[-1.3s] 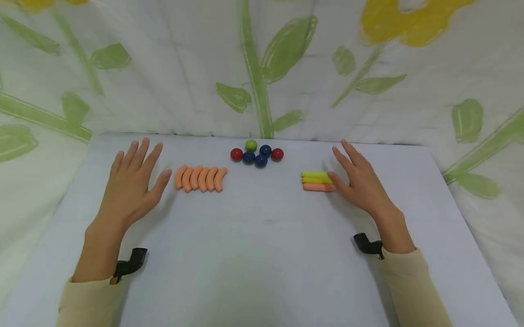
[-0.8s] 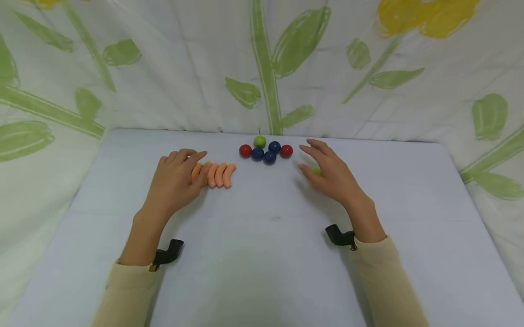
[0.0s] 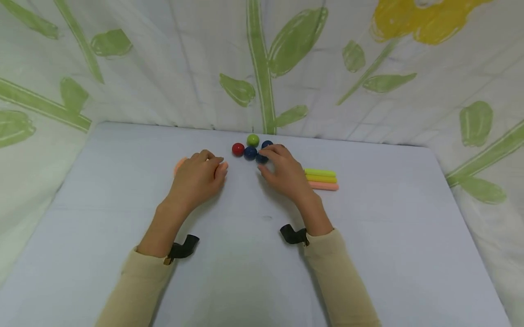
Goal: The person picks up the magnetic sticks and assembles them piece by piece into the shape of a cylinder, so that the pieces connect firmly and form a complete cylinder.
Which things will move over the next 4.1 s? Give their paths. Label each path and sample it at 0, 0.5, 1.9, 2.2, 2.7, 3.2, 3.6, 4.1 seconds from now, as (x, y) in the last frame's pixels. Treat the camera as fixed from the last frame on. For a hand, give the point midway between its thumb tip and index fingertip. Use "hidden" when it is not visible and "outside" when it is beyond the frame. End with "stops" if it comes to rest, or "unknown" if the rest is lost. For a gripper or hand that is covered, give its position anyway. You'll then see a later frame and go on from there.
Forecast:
dark blue magnetic ball: (262, 158) (262, 158) (261, 165) (261, 166) (261, 168) (254, 167) (255, 171) (253, 173)
curved peach magnetic stick: (224, 168) hidden (234, 179) (237, 178) stops
left hand: (220, 167) (223, 170) (235, 178) (237, 180) stops
right hand: (256, 160) (255, 160) (254, 166) (254, 166) (256, 167) (251, 168) (250, 171) (248, 173)

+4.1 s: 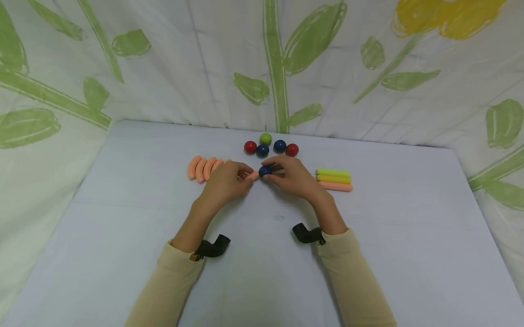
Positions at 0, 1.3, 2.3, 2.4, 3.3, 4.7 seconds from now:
dark blue magnetic ball: (265, 172) (266, 174) (265, 173) (265, 175) (258, 177) (254, 173)
curved peach magnetic stick: (252, 176) (253, 178) (252, 178) (252, 179) (246, 195) (245, 193)
left hand: (252, 176) (253, 179) (253, 179) (252, 179) (246, 186) (244, 183)
right hand: (260, 172) (257, 175) (256, 173) (258, 170) (256, 152) (258, 158)

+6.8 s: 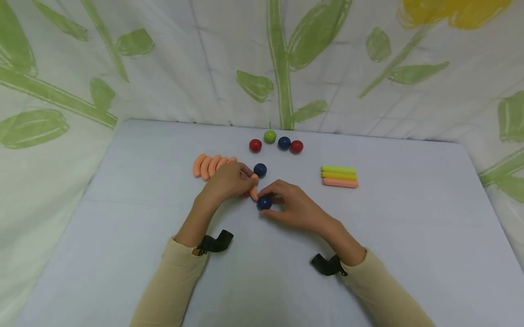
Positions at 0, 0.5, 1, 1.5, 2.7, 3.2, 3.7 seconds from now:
dark blue magnetic ball: (260, 170) (259, 171) (256, 170) (254, 173) (254, 181) (253, 190) (253, 190)
dark blue magnetic ball: (264, 203) (269, 204) (276, 196) (275, 199) (287, 190) stops
curved peach magnetic stick: (253, 190) (255, 192) (259, 191) (257, 193) (267, 195) (270, 201) (270, 200)
curved peach magnetic stick: (231, 160) (231, 160) (231, 160) (230, 169) (238, 166) (241, 167) (244, 164)
left hand: (252, 179) (253, 182) (243, 183) (227, 159) (238, 165) (240, 165) (247, 163)
right hand: (258, 207) (260, 206) (268, 200) (269, 201) (281, 193) stops

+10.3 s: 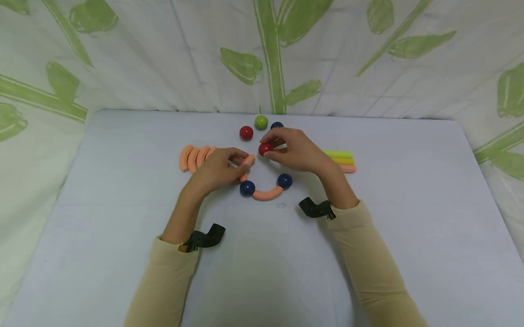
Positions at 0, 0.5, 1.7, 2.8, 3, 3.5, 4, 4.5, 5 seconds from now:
dark blue magnetic ball: (247, 188) (248, 189) (252, 196) (261, 204) (262, 204) (262, 204) (268, 200) (278, 194) (284, 187)
dark blue magnetic ball: (284, 181) (286, 182) (286, 180) (287, 178) (286, 176) (286, 174) (287, 170) (284, 159) (281, 154)
red magnetic ball: (265, 149) (261, 153) (256, 160) (252, 169) (251, 169) (250, 167) (249, 168) (247, 172) (249, 175)
curved peach magnetic stick: (268, 195) (269, 195) (273, 198) (280, 200) (280, 198) (275, 202) (282, 186) (289, 171) (290, 166)
curved peach magnetic stick: (245, 168) (246, 168) (244, 180) (247, 191) (247, 191) (247, 191) (250, 192) (256, 192) (262, 191)
left hand: (246, 162) (246, 163) (246, 170) (243, 178) (247, 166) (253, 167) (250, 169) (247, 171) (232, 162)
right hand: (261, 151) (256, 156) (276, 166) (283, 179) (285, 173) (257, 204) (261, 204) (268, 195) (276, 189)

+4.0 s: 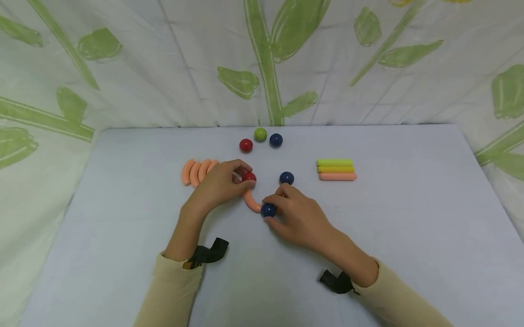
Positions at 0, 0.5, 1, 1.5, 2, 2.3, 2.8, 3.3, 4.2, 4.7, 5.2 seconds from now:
dark blue magnetic ball: (269, 210) (278, 203) (284, 196) (289, 193) (292, 192) stops
dark blue magnetic ball: (287, 179) (283, 169) (280, 163) (273, 164) (273, 164) (269, 165) (267, 166) (267, 165) (264, 167) stops
red magnetic ball: (249, 178) (247, 182) (249, 185) (251, 191) (254, 193) (254, 197) (254, 198) (254, 198) (254, 199) stops
curved peach magnetic stick: (282, 195) (288, 180) (289, 174) (287, 172) (288, 173) (286, 173) stops
curved peach magnetic stick: (251, 202) (256, 202) (263, 201) (269, 203) (272, 204) (274, 205) stops
curved peach magnetic stick: (212, 165) (212, 165) (212, 168) (212, 171) (218, 169) (223, 170) (233, 171) (245, 178) (248, 177) (249, 179) (250, 183)
left hand: (250, 179) (247, 182) (232, 173) (211, 167) (217, 169) (220, 169) (235, 169) (247, 171) (250, 172) (250, 174) (248, 178)
right hand: (262, 214) (268, 204) (276, 198) (282, 195) (284, 186) stops

